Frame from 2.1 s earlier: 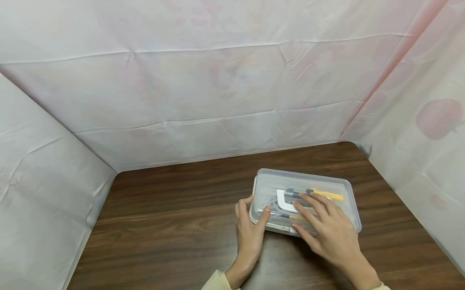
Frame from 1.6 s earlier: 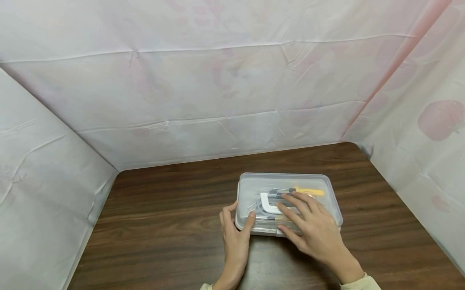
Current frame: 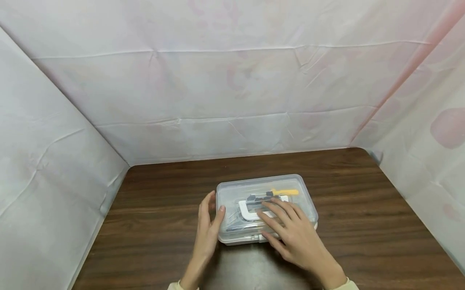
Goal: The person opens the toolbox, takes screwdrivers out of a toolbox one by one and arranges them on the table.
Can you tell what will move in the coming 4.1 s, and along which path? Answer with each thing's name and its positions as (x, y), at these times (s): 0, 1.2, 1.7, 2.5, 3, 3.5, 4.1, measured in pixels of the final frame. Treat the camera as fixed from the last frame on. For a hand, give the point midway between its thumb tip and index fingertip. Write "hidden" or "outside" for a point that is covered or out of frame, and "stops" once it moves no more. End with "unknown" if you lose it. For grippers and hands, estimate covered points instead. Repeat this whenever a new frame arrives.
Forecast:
left hand: (217, 200) (230, 190) stops
right hand: (259, 226) (288, 243) (278, 244) (276, 247) (276, 248) (274, 243) (275, 238)

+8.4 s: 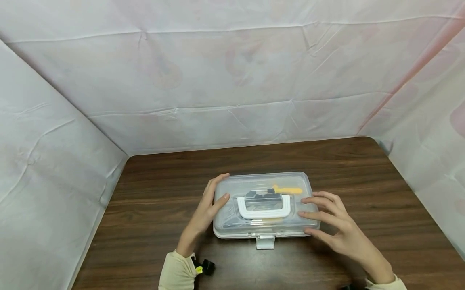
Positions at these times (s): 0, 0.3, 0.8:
left hand: (227, 185) (225, 189) (222, 196)
right hand: (304, 227) (310, 226) (310, 208)

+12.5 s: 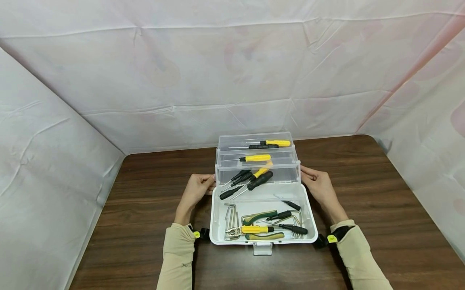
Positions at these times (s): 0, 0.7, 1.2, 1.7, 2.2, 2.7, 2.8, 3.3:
left hand: (215, 179) (211, 173) (211, 164) (217, 166) stops
right hand: (297, 169) (298, 169) (298, 169) (300, 169) (304, 162) (296, 150) (292, 149) (271, 153)

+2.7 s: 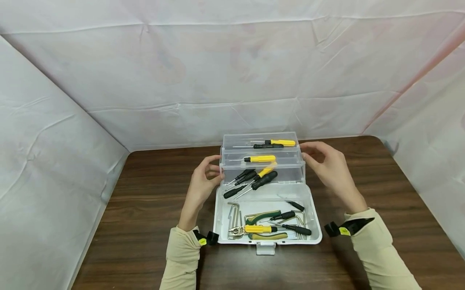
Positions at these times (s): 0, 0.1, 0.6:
right hand: (302, 151) (298, 149) (276, 153)

